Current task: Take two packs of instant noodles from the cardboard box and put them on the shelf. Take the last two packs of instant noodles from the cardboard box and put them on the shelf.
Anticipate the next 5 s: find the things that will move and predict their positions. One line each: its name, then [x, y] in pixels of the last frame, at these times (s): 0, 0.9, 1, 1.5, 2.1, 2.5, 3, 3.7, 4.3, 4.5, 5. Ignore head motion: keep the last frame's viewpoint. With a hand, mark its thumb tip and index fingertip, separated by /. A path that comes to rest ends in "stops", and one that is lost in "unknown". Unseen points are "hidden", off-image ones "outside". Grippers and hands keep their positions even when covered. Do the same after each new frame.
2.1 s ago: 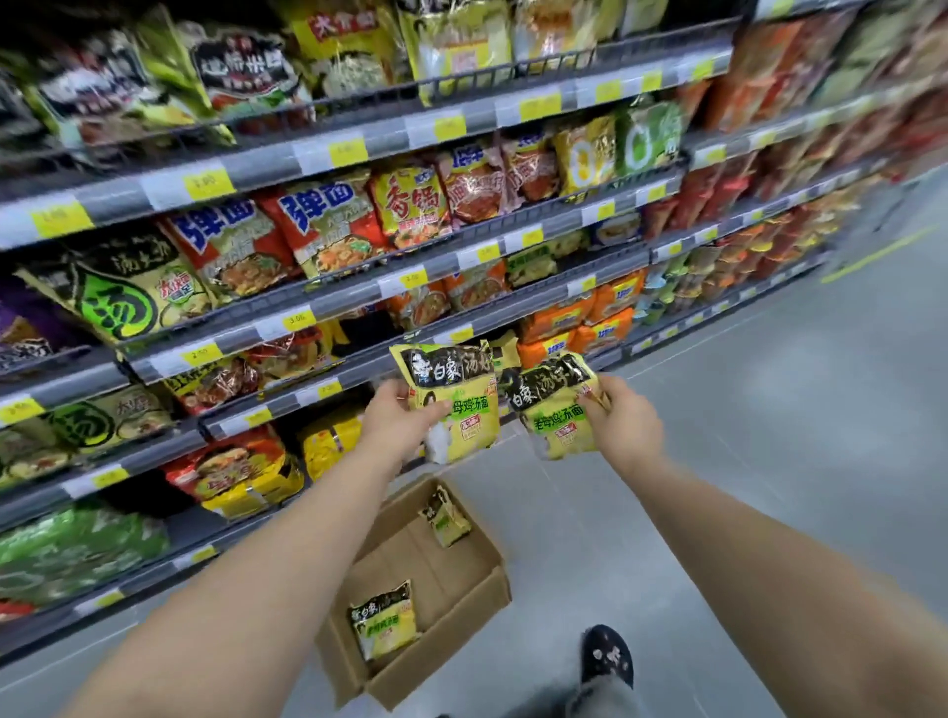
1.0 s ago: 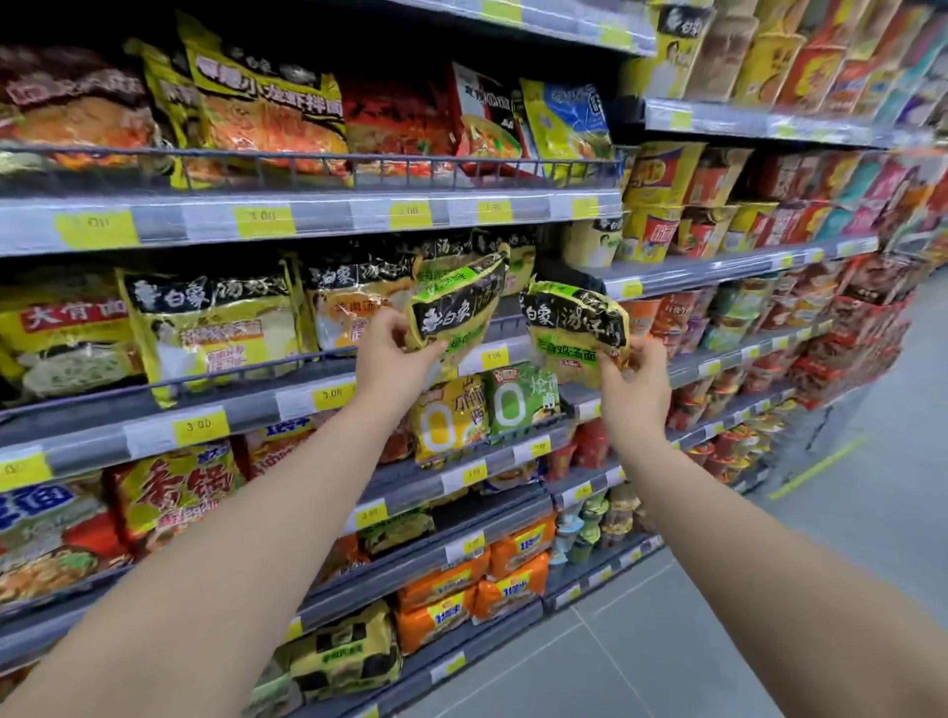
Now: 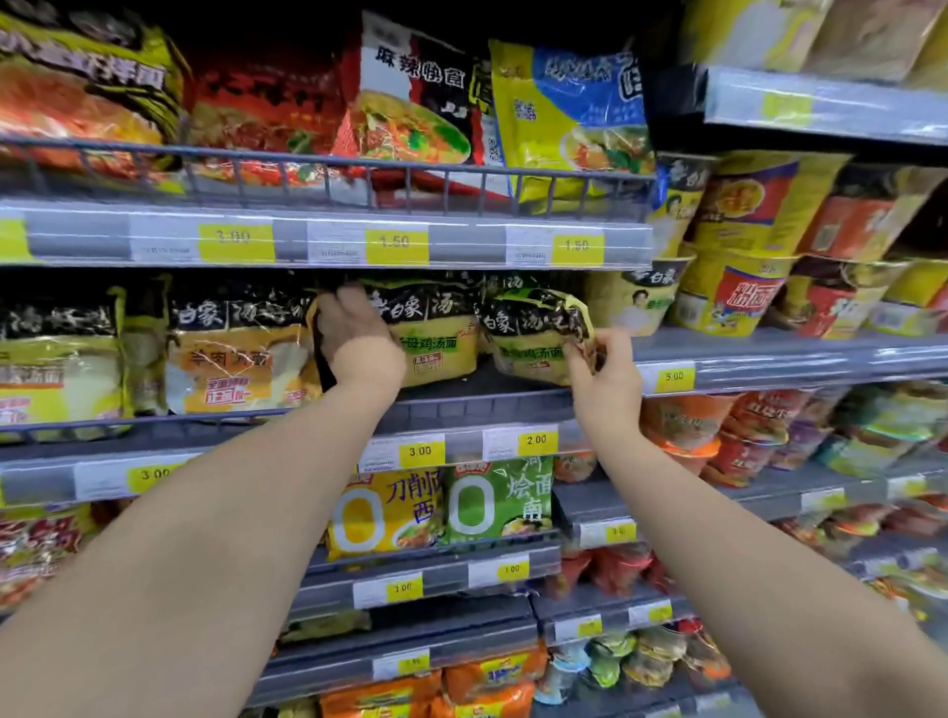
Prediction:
yellow-green and black instant noodle pack: [421, 329] [398, 319] [399, 319] [380, 319] stops
yellow-green and black instant noodle pack: [536, 335] [522, 315] [524, 315] [496, 350] stops
left hand: [379, 336]/[347, 301] [433, 366]/[435, 345] [432, 367]/[433, 346] [235, 536]/[238, 516] outside outside outside outside outside outside outside
right hand: [572, 342]/[587, 350] [515, 354]/[523, 315] [507, 351]/[506, 326] [341, 469]/[345, 462] outside outside outside outside outside outside outside

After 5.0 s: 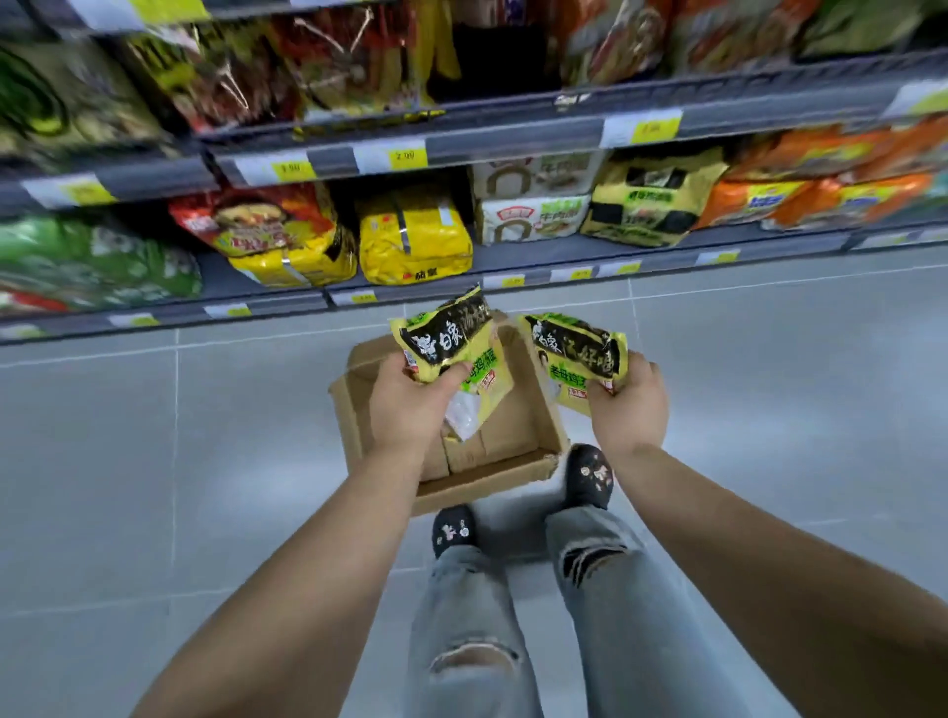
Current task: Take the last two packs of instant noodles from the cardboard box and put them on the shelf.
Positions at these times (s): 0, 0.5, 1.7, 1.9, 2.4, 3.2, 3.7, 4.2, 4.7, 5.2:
yellow-green and black instant noodle pack: [456, 360] [793, 213] hidden hidden hidden hidden hidden hidden hidden hidden
yellow-green and black instant noodle pack: [575, 360] outside hidden hidden hidden hidden hidden hidden hidden hidden
left hand: [469, 362]/[434, 356] [832, 251]/[706, 210] unknown
right hand: [597, 384]/[611, 364] outside unknown

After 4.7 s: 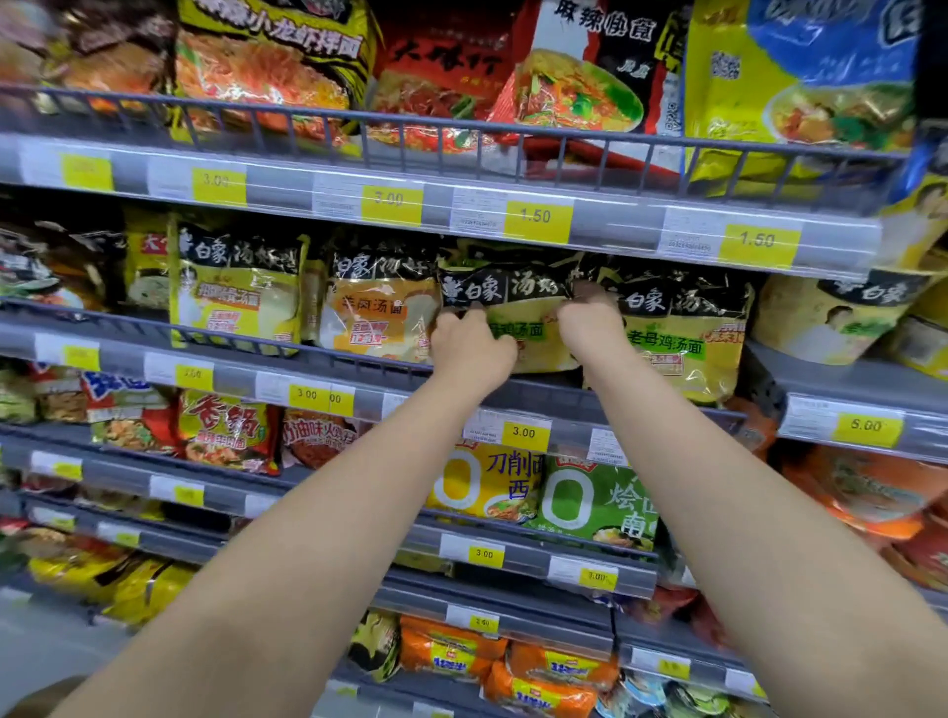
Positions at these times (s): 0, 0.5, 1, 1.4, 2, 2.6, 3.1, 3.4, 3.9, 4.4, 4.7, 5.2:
yellow-green and black instant noodle pack: [511, 308] [531, 312] [518, 312] stops
orange and black instant noodle pack: [379, 301] [379, 301] [379, 301] [379, 301] [397, 292] [407, 299] [386, 296] stops
pale yellow and black instant noodle pack: [237, 286] [237, 286] [237, 286] [237, 286] [237, 286] [237, 286] [237, 286] [237, 286] [259, 284] [288, 281] [302, 282] [300, 286]
left hand: [502, 339]/[480, 324] [513, 326]/[500, 288] [457, 351]/[472, 319] [342, 348]/[347, 309] [378, 332]/[367, 311] [395, 291]/[358, 271] [350, 323]/[356, 304] [253, 316]/[252, 284] [172, 307]/[183, 284] [216, 304]/[210, 276] [230, 291]/[219, 266] [211, 295]/[197, 284]
right hand: [561, 309]/[571, 286] [584, 330]/[590, 297] [534, 349]/[528, 331] [437, 355]/[439, 325] [429, 311]/[436, 302] [428, 348]/[446, 333] [420, 335]/[436, 315] [346, 339]/[360, 301] [269, 295]/[301, 288] [288, 290]/[313, 269] [300, 303]/[318, 300] [285, 292]/[312, 282]

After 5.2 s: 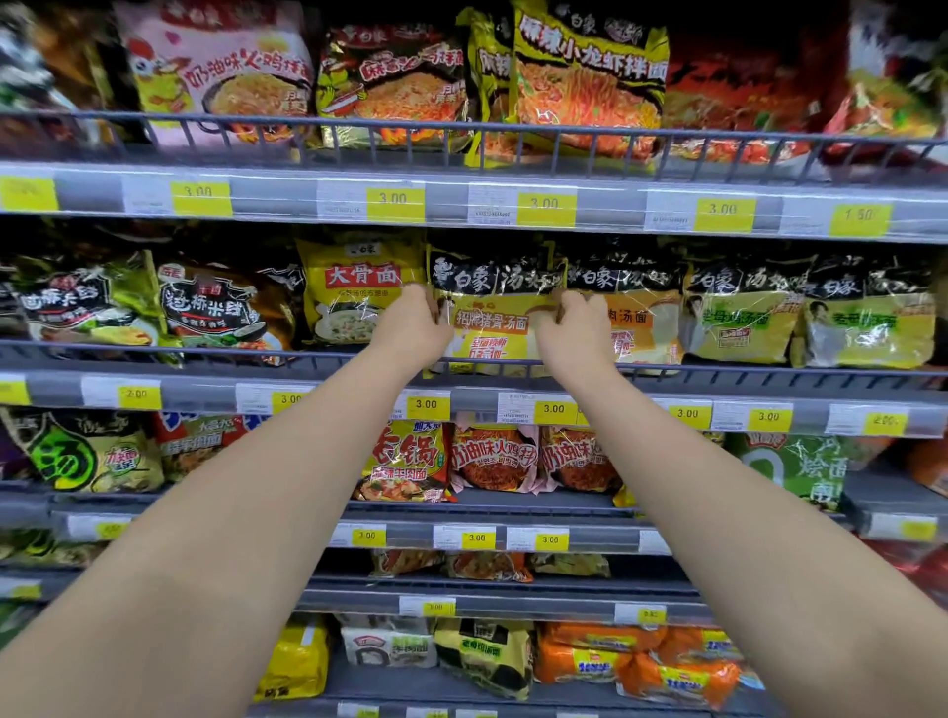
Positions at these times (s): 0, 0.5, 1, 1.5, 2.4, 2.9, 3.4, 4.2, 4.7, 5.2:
pale yellow and black instant noodle pack: [493, 305] [496, 329] stops
yellow and black crayfish noodle pack: [588, 81] [588, 81] [561, 74] [536, 82] [541, 88] stops
left hand: [451, 321]/[433, 311] [542, 117]/[541, 117] [502, 98]/[496, 47] [480, 123]/[459, 81] [707, 85]/[718, 91] [706, 102]/[664, 137] [858, 63]/[838, 27] [803, 98]/[814, 52] outside [931, 119]/[941, 62]
right hand: [543, 310]/[548, 298] [610, 121]/[605, 124] [632, 74]/[628, 73] [594, 92]/[585, 97] [801, 108]/[775, 143] [764, 109]/[752, 167] outside outside outside outside

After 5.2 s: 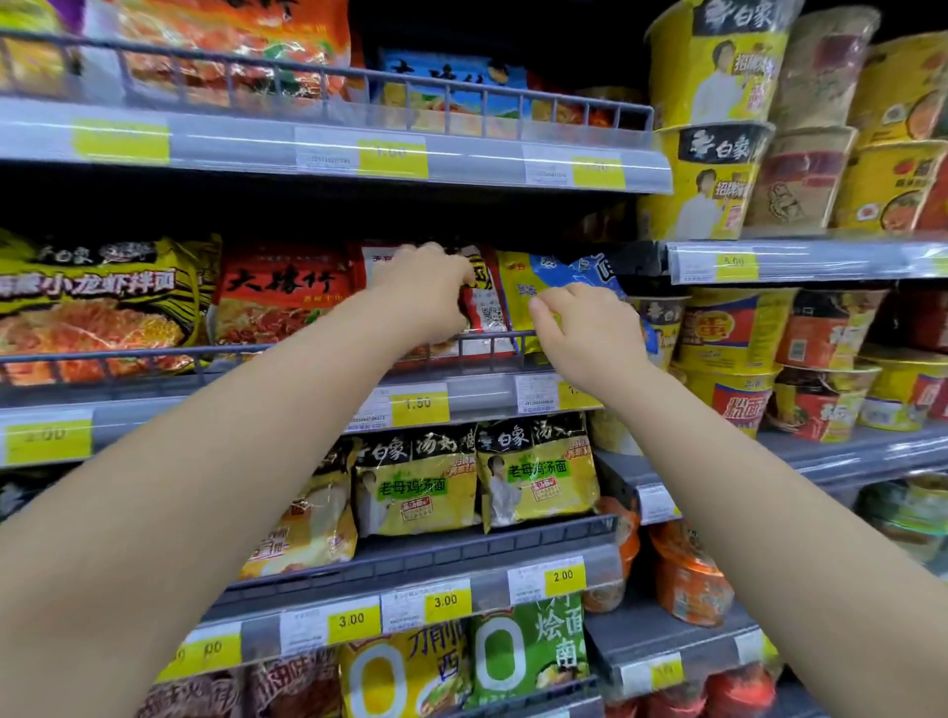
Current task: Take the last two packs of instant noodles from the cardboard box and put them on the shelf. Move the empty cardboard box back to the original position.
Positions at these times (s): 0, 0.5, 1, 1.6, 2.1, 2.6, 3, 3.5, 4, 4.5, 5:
left hand: [467, 315]/[472, 269] [421, 320]/[427, 281] [109, 539]/[130, 521] unknown
right hand: [537, 296]/[540, 300] [496, 296]/[509, 305] [224, 537]/[229, 512] unknown

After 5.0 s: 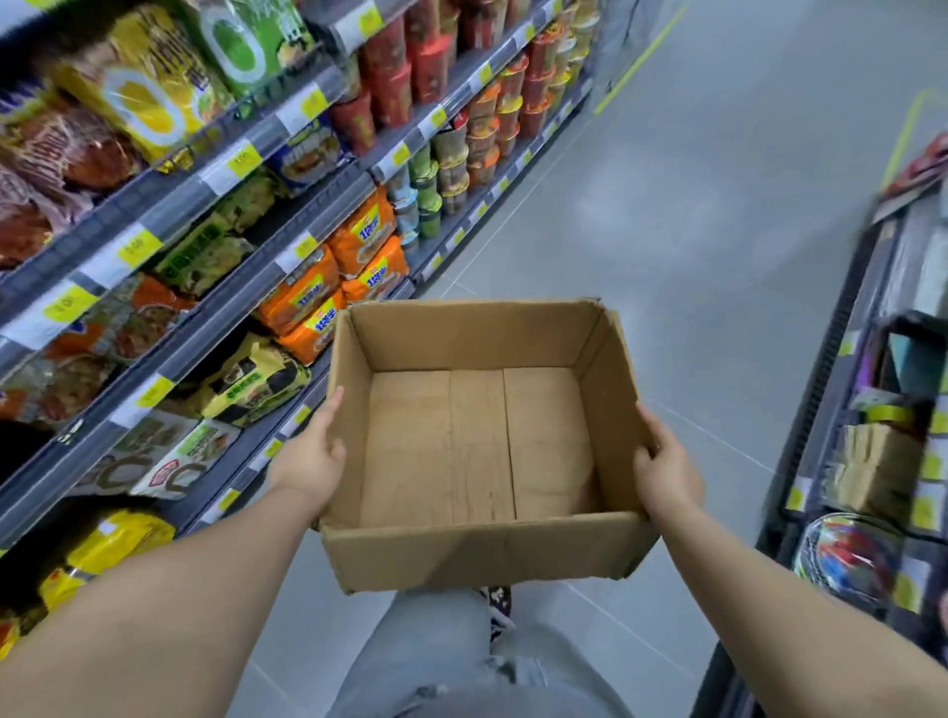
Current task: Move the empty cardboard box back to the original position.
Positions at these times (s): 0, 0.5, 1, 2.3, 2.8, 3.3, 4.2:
open brown cardboard box: [483, 441] [539, 311] [631, 207] [758, 68] [742, 39] [708, 50] [656, 111]
left hand: [335, 438]/[335, 383] [441, 233]/[444, 191] [577, 103]/[584, 71] outside outside outside [672, 74]/[651, 74]
right hand: [649, 448]/[639, 403] [694, 284]/[693, 250] [800, 154]/[797, 128] outside outside outside [710, 26]/[695, 28]

